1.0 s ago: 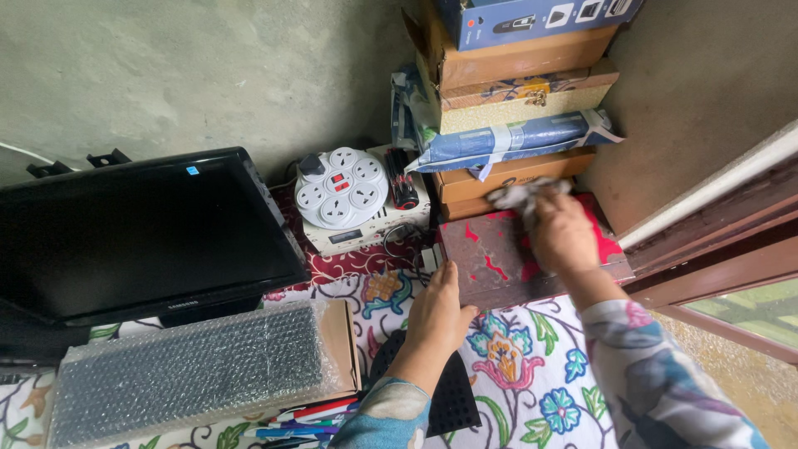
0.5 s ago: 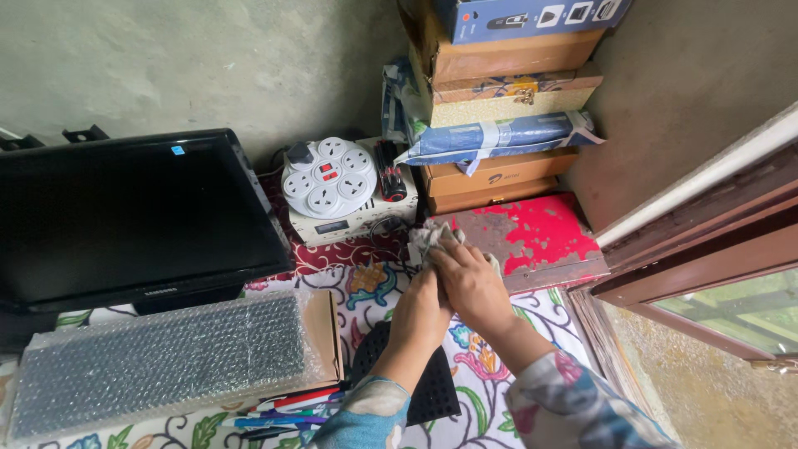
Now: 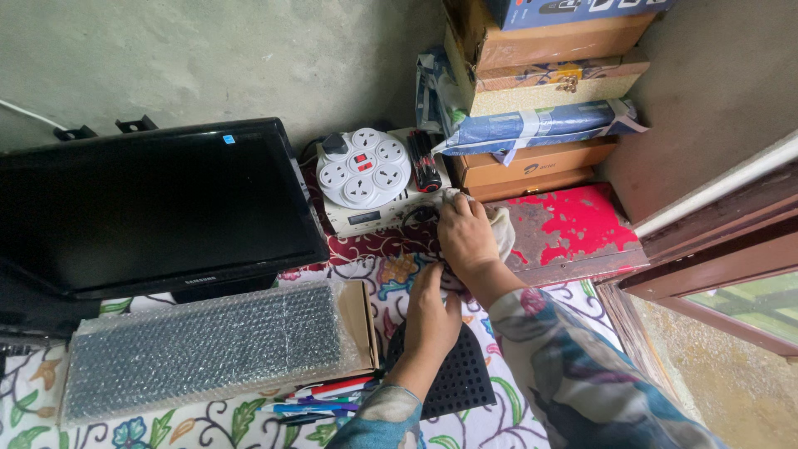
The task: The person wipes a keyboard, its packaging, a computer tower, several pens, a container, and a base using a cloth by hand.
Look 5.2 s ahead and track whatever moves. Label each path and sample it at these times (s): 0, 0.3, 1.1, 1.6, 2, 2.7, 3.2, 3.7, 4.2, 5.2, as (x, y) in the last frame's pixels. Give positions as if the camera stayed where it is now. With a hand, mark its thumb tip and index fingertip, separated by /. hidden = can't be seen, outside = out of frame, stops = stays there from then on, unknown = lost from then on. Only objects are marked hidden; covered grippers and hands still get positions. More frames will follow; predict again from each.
grey cleaning cloth: (494, 227) (486, 262) (542, 204) (509, 267) (638, 269) (602, 281) (517, 305) (490, 345) (495, 356) (351, 389)
black perforated plastic base: (454, 369) (454, 369) (454, 369) (454, 369) (454, 369) (454, 369) (454, 369) (442, 379) (441, 392) outside
left hand: (453, 296)/(441, 267) (454, 299)/(444, 269) (495, 299)/(481, 261) (476, 297)/(470, 260) (479, 311)/(469, 274) (477, 315)/(468, 283) (450, 334)/(442, 306) (422, 361)/(398, 331) (417, 359)/(386, 341) (272, 416)/(288, 401)
right hand: (445, 231)/(448, 223) (473, 295)/(467, 270) (558, 216)/(552, 201) (497, 303)/(496, 277) (588, 292)/(626, 273) (585, 283)/(609, 276) (530, 302)/(506, 294) (494, 374)/(494, 340) (507, 372)/(515, 342) (362, 430)/(359, 394)

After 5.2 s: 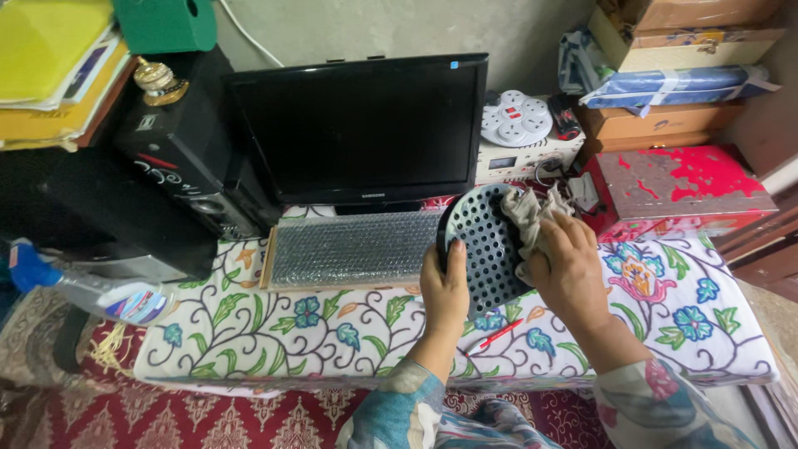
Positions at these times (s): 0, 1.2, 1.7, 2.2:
grey cleaning cloth: (534, 217) (543, 237) (551, 217) (525, 238)
black perforated plastic base: (490, 247) (559, 370) (535, 370) (411, 305)
left hand: (462, 244)/(461, 250) (507, 305)/(492, 291) (502, 311)/(484, 279) (462, 287)/(452, 255)
right hand: (536, 251)/(542, 218) (563, 258)/(547, 220) (564, 210)/(559, 202) (541, 202)/(538, 197)

